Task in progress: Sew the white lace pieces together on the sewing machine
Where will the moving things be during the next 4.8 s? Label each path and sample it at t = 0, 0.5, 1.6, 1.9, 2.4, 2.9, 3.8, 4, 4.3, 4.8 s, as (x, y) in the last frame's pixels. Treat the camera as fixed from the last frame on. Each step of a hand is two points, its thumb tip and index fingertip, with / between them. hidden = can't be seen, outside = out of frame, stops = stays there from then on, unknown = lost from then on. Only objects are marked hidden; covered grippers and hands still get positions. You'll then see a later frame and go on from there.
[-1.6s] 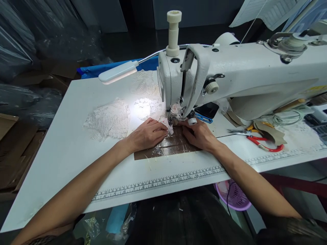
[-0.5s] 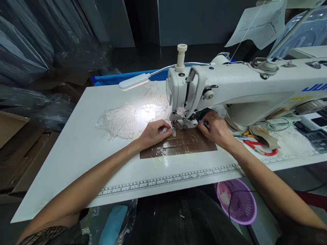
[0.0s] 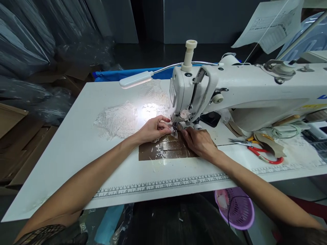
white lace piece: (165, 125) (164, 123) (165, 135) (168, 132) (172, 127) (170, 126) (170, 127) (170, 126) (169, 125) (166, 121)
left hand: (172, 131)/(170, 126) (170, 130)/(169, 122) (171, 127)/(173, 128) (174, 134)/(172, 136) (173, 130)/(173, 130) (173, 137)/(173, 137) (171, 137)/(174, 138) (172, 139)/(175, 139) (172, 141)/(175, 139) (171, 141)/(174, 135)
right hand: (183, 131)/(186, 137) (173, 131)/(178, 131) (183, 142)/(175, 136) (183, 142)/(175, 137) (184, 143)/(175, 138) (185, 142)/(176, 139) (185, 139)/(176, 134) stops

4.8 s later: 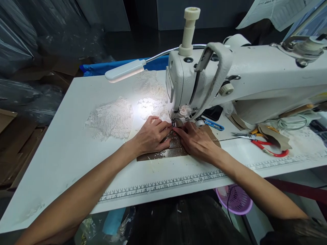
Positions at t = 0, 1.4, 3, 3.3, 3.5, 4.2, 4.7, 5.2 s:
white lace piece: (164, 118) (157, 107) (159, 114) stops
white lace piece: hidden (113, 116) (111, 122) (117, 131) (143, 155) (155, 160) (167, 174) (162, 146)
left hand: (170, 139)/(173, 133) (168, 124)/(170, 125) (116, 128)/(112, 124) (116, 130)/(119, 133) (143, 145)/(144, 139) (157, 152)/(150, 151) (169, 167)/(172, 153) (154, 127)/(155, 120)
right hand: (183, 138)/(174, 130) (190, 132)/(186, 130) unknown

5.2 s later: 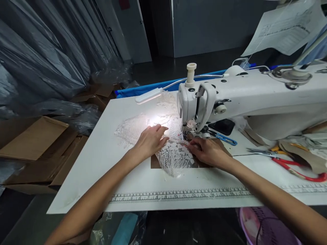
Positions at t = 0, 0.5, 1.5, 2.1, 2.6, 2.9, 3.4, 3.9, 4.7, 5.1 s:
white lace piece: (174, 155) (175, 150) (176, 151) (177, 149) (177, 146) (177, 146) (177, 144) (176, 141) (176, 138) (176, 133)
left hand: (167, 138)/(168, 132) (178, 131)/(178, 130) (184, 153)/(184, 154) (184, 153)/(186, 154) (182, 151)/(184, 149) (182, 152)/(185, 147) (183, 152)/(184, 145) (182, 148)/(185, 141) stops
right hand: (188, 147)/(191, 150) (191, 144)/(192, 147) (195, 146)/(190, 144) (195, 151)/(186, 146) (196, 158)/(186, 156) (196, 159)/(186, 157) (194, 159)/(185, 154) (192, 155)/(184, 150) stops

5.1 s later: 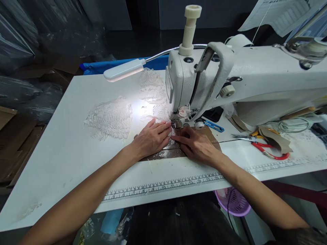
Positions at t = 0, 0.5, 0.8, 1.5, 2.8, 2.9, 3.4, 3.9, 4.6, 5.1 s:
white lace piece: (163, 122) (162, 118) (164, 118) (165, 122) (165, 133) (165, 133) (165, 123) (166, 124) (164, 122) (162, 117)
left hand: (170, 138)/(173, 132) (171, 132)/(172, 127) (171, 131)/(171, 125) (170, 137)/(171, 138) (173, 133)/(172, 133) (173, 133)/(172, 132) (171, 136)/(172, 135) (169, 138)/(173, 136) (170, 140)/(172, 137) (169, 139)/(172, 131)
right hand: (181, 144)/(172, 138) (181, 141)/(173, 132) (190, 132)/(184, 128) (203, 127)/(198, 121) (186, 129)/(184, 131) (187, 128)/(185, 130) (182, 137)/(173, 130) (185, 135)/(177, 127) (182, 140)/(173, 134) (179, 138)/(173, 131)

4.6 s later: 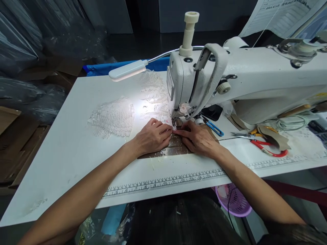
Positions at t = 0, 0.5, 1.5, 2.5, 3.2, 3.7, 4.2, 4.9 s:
white lace piece: (165, 120) (163, 116) (159, 107) stops
white lace piece: hidden hidden (114, 116) (115, 121) (152, 150) (169, 192) (160, 155) (162, 153)
stack of white lace pieces: (113, 118) (113, 118) (113, 118) (113, 118) (113, 118) (113, 118) (111, 121) (105, 118)
left hand: (170, 138)/(172, 135) (170, 137)/(172, 129) (167, 127)/(170, 122) (116, 124)/(116, 129) (147, 134)/(147, 136) (178, 173)/(179, 169) (123, 136)/(129, 126) (86, 117)/(106, 112)
right hand: (182, 138)/(174, 133) (180, 135)/(174, 130) (215, 157)/(208, 150) unknown

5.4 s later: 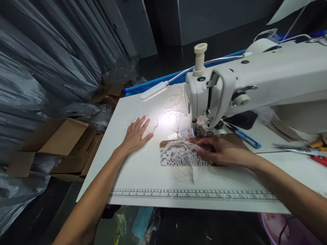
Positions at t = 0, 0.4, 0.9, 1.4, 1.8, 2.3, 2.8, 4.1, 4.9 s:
white lace piece: (184, 159) (189, 158) (189, 161) (182, 151) (179, 142) (187, 147) (184, 153) (183, 149) (184, 169)
left hand: (151, 134)/(149, 120) (175, 136)/(176, 126) (197, 153)/(184, 151) (193, 136)/(193, 135) (183, 132)/(180, 127) (191, 152)/(188, 153) (190, 163)/(198, 164) (195, 143)/(198, 139) (183, 158)/(169, 151)
right hand: (196, 151)/(196, 152) (203, 151)/(200, 149) (200, 153)/(198, 157) (198, 148)/(196, 146) (202, 151)/(192, 147) (205, 144)/(196, 143) (210, 150)/(201, 153) (201, 144)/(199, 141) (189, 164)/(194, 170)

